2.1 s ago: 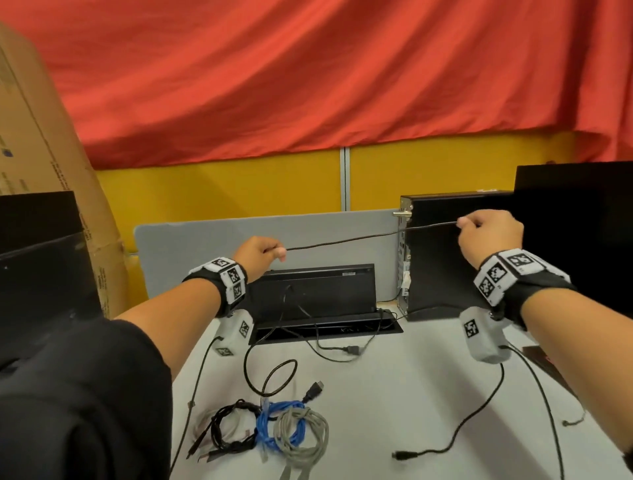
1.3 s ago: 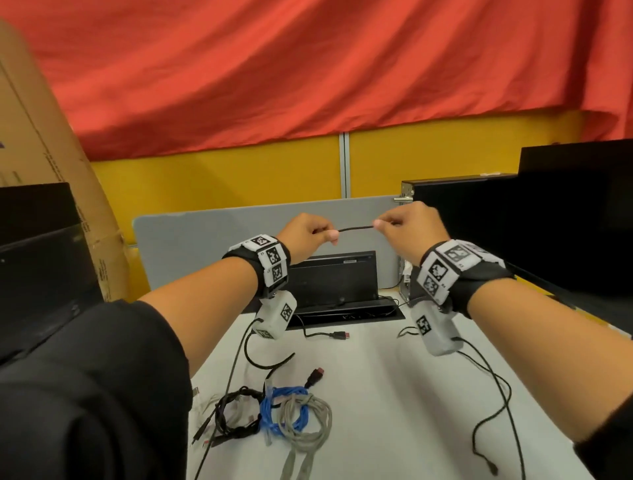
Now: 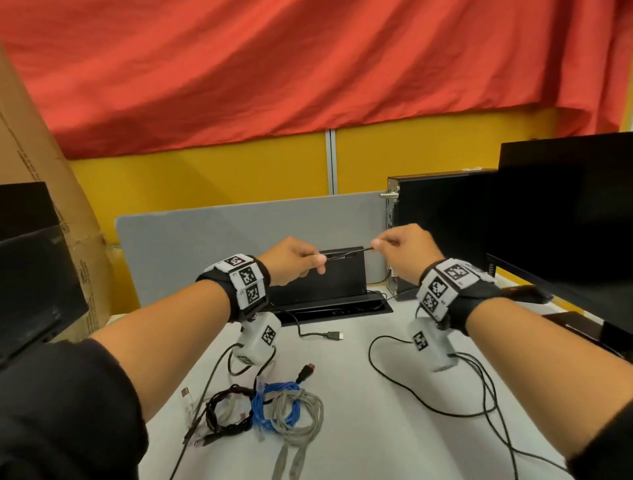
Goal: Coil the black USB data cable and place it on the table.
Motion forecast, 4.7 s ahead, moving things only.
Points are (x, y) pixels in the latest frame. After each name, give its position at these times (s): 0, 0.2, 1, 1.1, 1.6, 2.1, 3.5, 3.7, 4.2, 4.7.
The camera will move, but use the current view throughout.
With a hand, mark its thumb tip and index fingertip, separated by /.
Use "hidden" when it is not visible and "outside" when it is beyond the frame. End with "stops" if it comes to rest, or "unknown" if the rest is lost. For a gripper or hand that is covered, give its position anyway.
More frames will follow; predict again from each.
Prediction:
thin black USB cable: (354, 251) (371, 268) (334, 333) (336, 304) (320, 271) (292, 284) (292, 282) (294, 285) (314, 278) (290, 282)
left hand: (325, 254)/(323, 271) (343, 277)/(347, 297) (321, 306)/(327, 276) (327, 307)/(336, 278) (301, 292)/(317, 297) (286, 255)/(306, 262) (283, 258)/(292, 247) (290, 265)/(292, 250) (313, 282)/(332, 291) (280, 257)/(296, 249)
right hand: (372, 241)/(370, 250) (386, 253)/(390, 266) (337, 335)/(340, 355) (331, 323)/(334, 341) (307, 276)/(315, 277) (310, 276)/(299, 287) (299, 296)/(296, 312) (300, 315)/(317, 327) (316, 266)/(325, 265) (307, 297)/(308, 310)

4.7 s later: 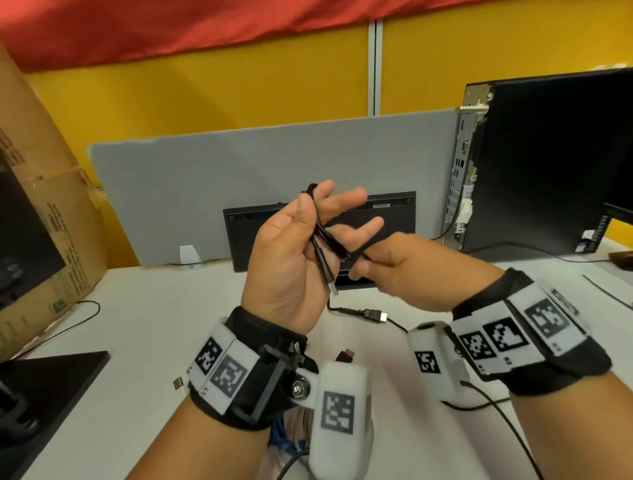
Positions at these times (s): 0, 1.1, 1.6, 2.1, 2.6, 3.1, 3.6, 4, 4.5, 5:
thin black USB cable: (326, 238) (364, 241) (331, 249) (385, 264) (367, 260) (370, 286) (352, 273) (349, 261) (335, 257) (325, 251)
left hand: (311, 195)/(337, 185) (347, 214)/(396, 218) (326, 213)/(352, 206) (377, 230)/(383, 274) (354, 215)/(349, 256) (355, 242)/(366, 275) (332, 222)/(337, 258) (333, 217)/(334, 254) (312, 212)/(313, 247) (296, 209)/(305, 243)
right hand: (351, 262)/(351, 281) (388, 201)/(368, 195) (356, 291)/(373, 315) (380, 219)/(367, 211) (361, 240)/(345, 203) (371, 250)/(367, 259) (343, 230)/(382, 255) (379, 196)/(356, 226) (406, 198)/(396, 210) (414, 215)/(408, 224)

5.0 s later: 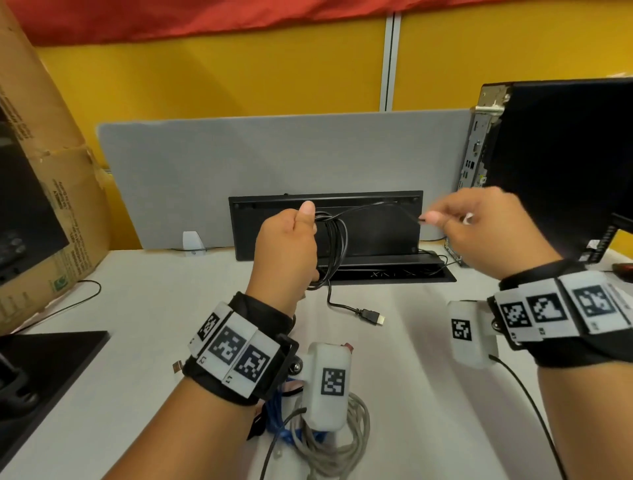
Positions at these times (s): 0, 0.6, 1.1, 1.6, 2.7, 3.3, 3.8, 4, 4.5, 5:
thin black USB cable: (332, 243) (350, 253) (340, 241) (359, 239) (358, 237) (349, 244) (338, 228) (359, 225) (343, 225) (350, 223)
left hand: (305, 200)/(312, 234) (324, 206)/(331, 239) (306, 196)/(322, 227) (326, 195)/(345, 229) (333, 214)/(348, 233) (325, 228)/(335, 239) (310, 222)/(324, 232) (330, 222)/(346, 230) stops
right hand: (423, 213)/(416, 222) (377, 236)/(374, 233) (358, 225)/(349, 220) (370, 221)/(376, 200) (397, 205)/(397, 222) (416, 206)/(407, 217) (425, 204)/(417, 203) (401, 216)/(394, 218) (356, 232)/(345, 244) (363, 217)/(349, 236)

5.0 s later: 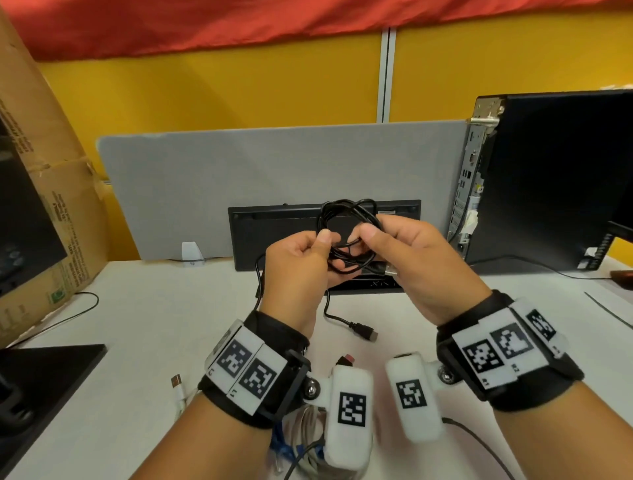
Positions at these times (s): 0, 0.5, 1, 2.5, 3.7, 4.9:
thin black USB cable: (349, 235) (346, 235) (317, 220) (366, 228) (340, 244) (348, 227)
left hand: (326, 234)/(344, 241) (320, 232)/(335, 241) (294, 222)/(307, 230) (351, 241)/(352, 244) (321, 237)/(327, 246) (336, 239)/(342, 245)
right hand: (363, 229)/(349, 247) (366, 250)/(356, 245) (363, 243)/(351, 253) (376, 226)/(367, 212) (379, 238)/(373, 252) (375, 220)/(354, 231)

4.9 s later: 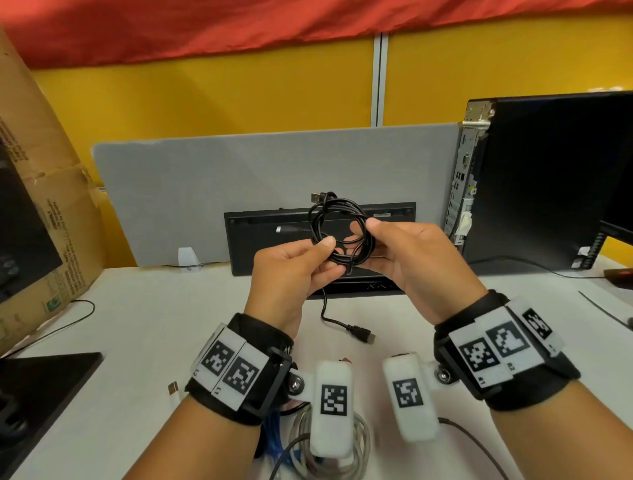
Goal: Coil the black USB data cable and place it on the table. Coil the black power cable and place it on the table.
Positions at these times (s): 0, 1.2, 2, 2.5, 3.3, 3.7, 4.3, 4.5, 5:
thin black USB cable: (342, 232) (350, 235) (350, 243) (347, 406) (366, 455) stops
thick black power (HDMI-style) cable: (329, 320) (329, 320) (329, 320) (329, 320) (310, 315) (430, 165) (475, 164) (443, 207) (468, 123)
left hand: (331, 243)/(337, 248) (336, 244)/(343, 240) (330, 239)/(326, 239) (340, 370)/(333, 363) (337, 299)/(335, 267) (375, 211)/(373, 234) (290, 194)/(288, 213) (258, 188)/(260, 206) (420, 144)/(413, 169)
right hand: (368, 224)/(348, 235) (357, 254)/(350, 234) (347, 285)/(342, 247) (361, 312)/(343, 299) (362, 275)/(352, 269) (470, 143)/(471, 163) outside outside (446, 160)/(465, 114)

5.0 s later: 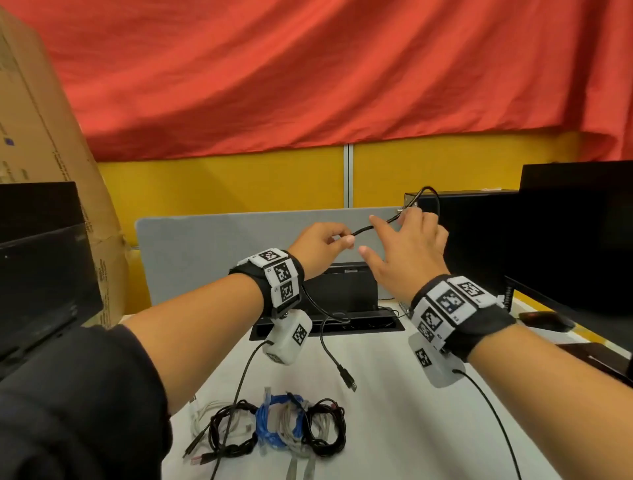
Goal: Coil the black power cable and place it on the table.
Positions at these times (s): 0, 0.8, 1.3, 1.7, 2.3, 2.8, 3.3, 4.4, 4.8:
thick black power (HDMI-style) cable: (376, 226) (377, 253) (342, 281) (322, 335) (363, 283) (343, 279) (285, 284) (318, 293) (303, 279)
left hand: (353, 235)/(351, 248) (292, 262)/(281, 281) (261, 240)/(270, 246) (253, 263)/(245, 241) (324, 350)/(351, 329) (324, 280)/(334, 301) (277, 259)/(276, 242) (320, 289)/(328, 304) (291, 263)/(315, 260)
right hand: (364, 245)/(376, 220) (470, 241)/(463, 250) (441, 330)/(423, 330) (386, 369)/(388, 384) (395, 246)/(397, 264) (360, 285)/(354, 298) (307, 317)/(312, 333) (334, 275)/(360, 291) (337, 283)/(335, 287)

